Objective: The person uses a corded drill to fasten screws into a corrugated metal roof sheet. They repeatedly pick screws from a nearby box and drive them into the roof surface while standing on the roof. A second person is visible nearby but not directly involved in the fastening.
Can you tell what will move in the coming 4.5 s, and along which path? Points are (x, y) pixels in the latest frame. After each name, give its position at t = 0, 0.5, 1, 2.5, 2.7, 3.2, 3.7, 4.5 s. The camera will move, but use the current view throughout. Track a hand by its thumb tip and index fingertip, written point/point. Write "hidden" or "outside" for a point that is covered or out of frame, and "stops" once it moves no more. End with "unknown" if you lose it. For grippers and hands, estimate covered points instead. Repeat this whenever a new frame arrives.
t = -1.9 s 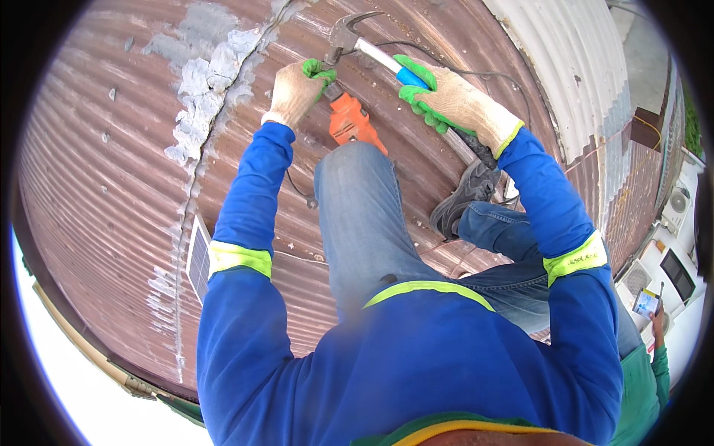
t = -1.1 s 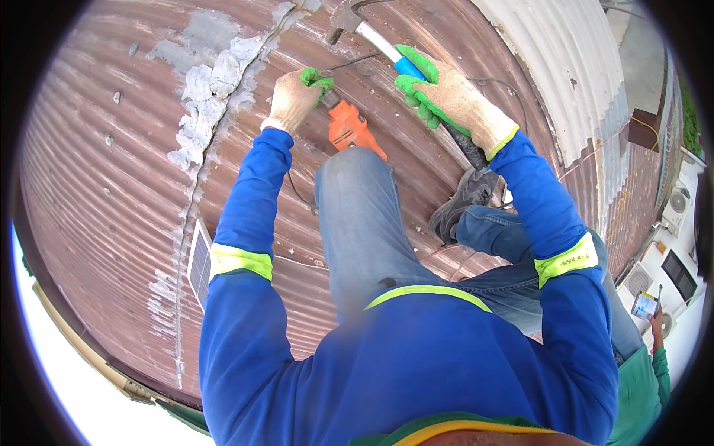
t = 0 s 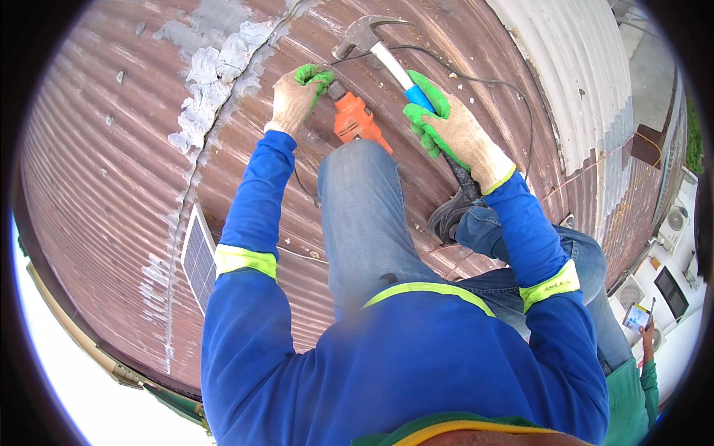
claw hammer with blue and black handle: (414, 94) (391, 74) (399, 74) (399, 51) (404, 77) (412, 57) (477, 92) (485, 149)
orange corded drill: (355, 120) (355, 120) (355, 120) (355, 120) (355, 120) (355, 120) (355, 120) (379, 123)
left hand: (322, 78)/(326, 70) (321, 82)/(320, 78) (325, 81)/(325, 78) (335, 81)/(337, 75) (333, 85)/(337, 76) (337, 82)/(335, 79) (391, 100)/(389, 95) (381, 107)/(337, 96)
right hand: (409, 115)/(412, 81) (390, 95)/(387, 58) (398, 90)/(396, 55) (398, 80)/(397, 45) (404, 92)/(401, 57) (407, 87)/(408, 53) (463, 108)/(477, 86) (374, 152)/(381, 136)

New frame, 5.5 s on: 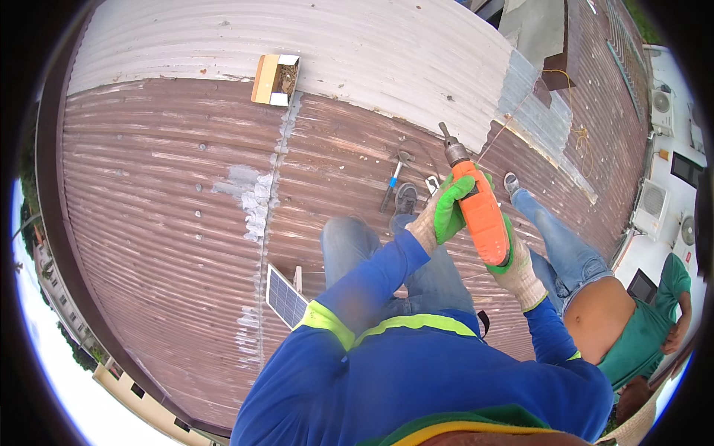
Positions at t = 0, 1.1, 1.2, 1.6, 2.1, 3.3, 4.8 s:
orange corded drill: (480, 207) (344, 69) (347, 79) (358, 98) (359, 102) (356, 99) (363, 11)
left hand: (462, 176)/(477, 178) (348, 67)/(355, 75) (348, 77)/(354, 84) (356, 97)/(361, 103) (356, 103)/(360, 109) (354, 96)/(358, 100) outside/(385, 2)
right hand: (480, 258)/(496, 212) (374, 104)/(372, 75) (369, 109)/(368, 84) (375, 126)/(374, 103) (374, 123)/(373, 101) (368, 128)/(371, 105) (364, 104)/(389, 65)

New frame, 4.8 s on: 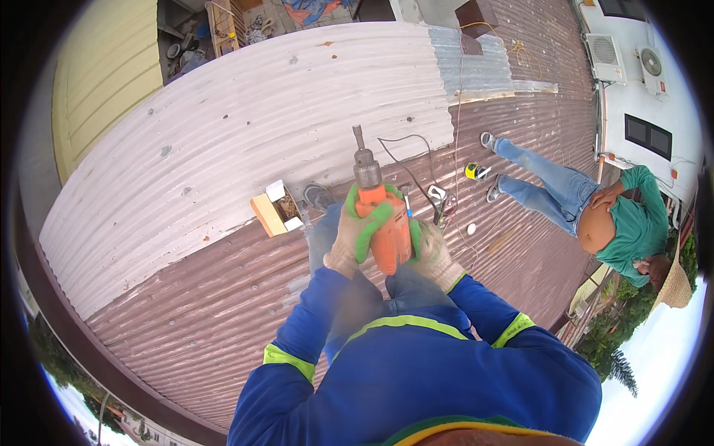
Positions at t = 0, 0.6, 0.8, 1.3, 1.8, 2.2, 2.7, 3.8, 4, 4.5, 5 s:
orange corded drill: (385, 223) (470, 273) (477, 294) (478, 312) (477, 303) (475, 298) (478, 299) (483, 308) (485, 317) (494, 329) (491, 335)
left hand: (389, 208)/(380, 184) (506, 286)/(494, 244) (496, 295)/(488, 259) (488, 305)/(482, 271) (483, 292)/(479, 260) (478, 283)/(479, 255) (483, 285)/(482, 256) (493, 302)/(487, 270) (499, 315)/(494, 282) (500, 327)/(497, 300) (498, 331)/(497, 308)
right hand: (405, 252)/(407, 222) (472, 274)/(482, 250) (506, 290)/(514, 271) (513, 293)/(523, 283) (500, 293)/(521, 276) (497, 299)/(516, 275) (498, 295)/(525, 280) (502, 302)/(528, 283) (505, 310)/(529, 286) (516, 333)/(520, 305) (509, 342)/(515, 310)

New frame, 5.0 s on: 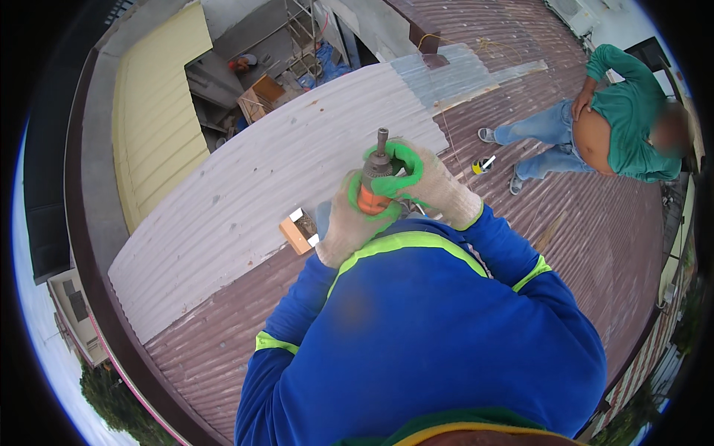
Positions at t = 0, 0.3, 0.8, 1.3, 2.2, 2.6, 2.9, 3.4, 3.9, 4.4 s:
orange corded drill: (374, 201) (375, 201) (380, 195) (385, 195) (382, 198) (360, 200) (348, 212) (351, 255) (352, 260) (355, 252)
left hand: (399, 208)/(379, 180) (397, 207)/(379, 179) (404, 203)/(383, 175) (407, 205)/(384, 178) (405, 208)/(382, 184) (372, 182)/(359, 173) (314, 192)/(322, 186) (315, 248)/(334, 242) (317, 254)/(339, 246) (321, 245)/(344, 236)
right hand: (372, 187)/(374, 162) (384, 190)/(369, 161) (396, 180)/(369, 142) (392, 156)/(382, 143) (396, 150)/(374, 138) (394, 179)/(381, 157) (389, 228)/(373, 193) (385, 253)/(364, 231) (382, 257)/(364, 239) (382, 253)/(371, 233)

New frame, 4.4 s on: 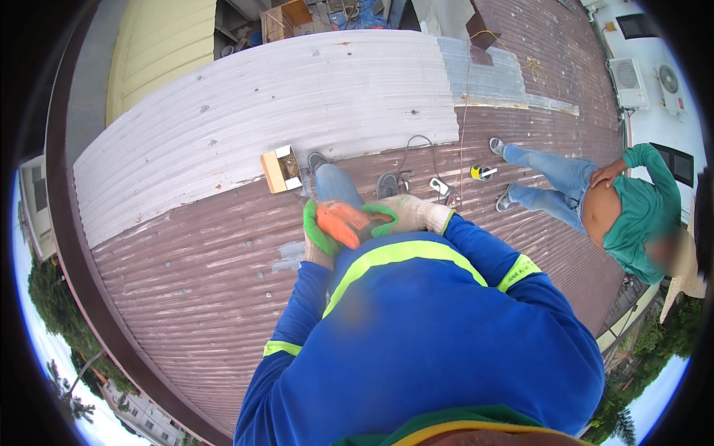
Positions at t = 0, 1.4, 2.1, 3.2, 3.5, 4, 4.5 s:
orange corded drill: (343, 222) (342, 201) (341, 204) (339, 203) (339, 203) (338, 207) (354, 213)
left hand: (308, 202)/(334, 199) (307, 176)/(331, 176) (308, 177)/(332, 177) (307, 180)/(331, 180) (307, 179)/(331, 180) (313, 182)/(334, 182) (317, 187)/(342, 185)
right hand: (375, 236)/(367, 208) (377, 222)/(369, 202) (375, 223)/(369, 205) (372, 223)/(367, 204) (373, 225)/(367, 203) (385, 219)/(380, 175) (549, 420)/(566, 426)

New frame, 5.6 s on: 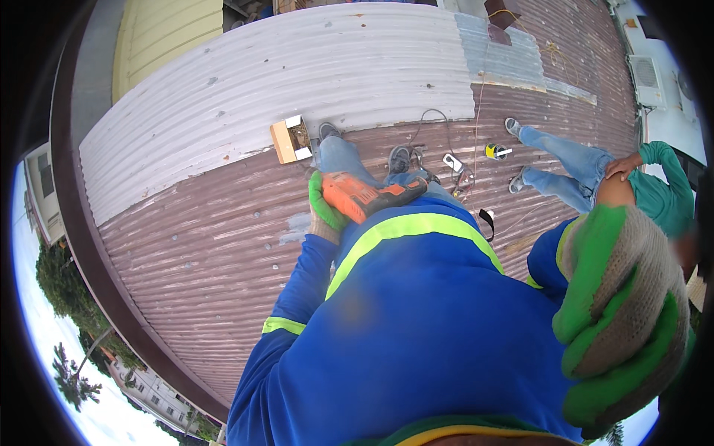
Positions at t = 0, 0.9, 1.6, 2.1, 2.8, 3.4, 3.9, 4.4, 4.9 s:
orange corded drill: (355, 195) (353, 195) (349, 194) (350, 195) (413, 162) (382, 127) (364, 120) (368, 121) (363, 121)
left hand: (313, 173)/(338, 169) (311, 173)/(337, 168) (307, 172)/(335, 166) (312, 174)/(338, 167) (410, 203)/(407, 206) (309, 203)/(308, 206) (311, 187)/(289, 196) (313, 187)/(291, 196) (324, 162)/(314, 159)
right hand: (576, 411)/(605, 422) (547, 424)/outside (426, 181)/(419, 140) (392, 211)/(371, 175) (431, 191)/(433, 157) (395, 139)/(393, 114) (376, 129)/(373, 110) (378, 132)/(380, 113) (378, 127)/(367, 108)

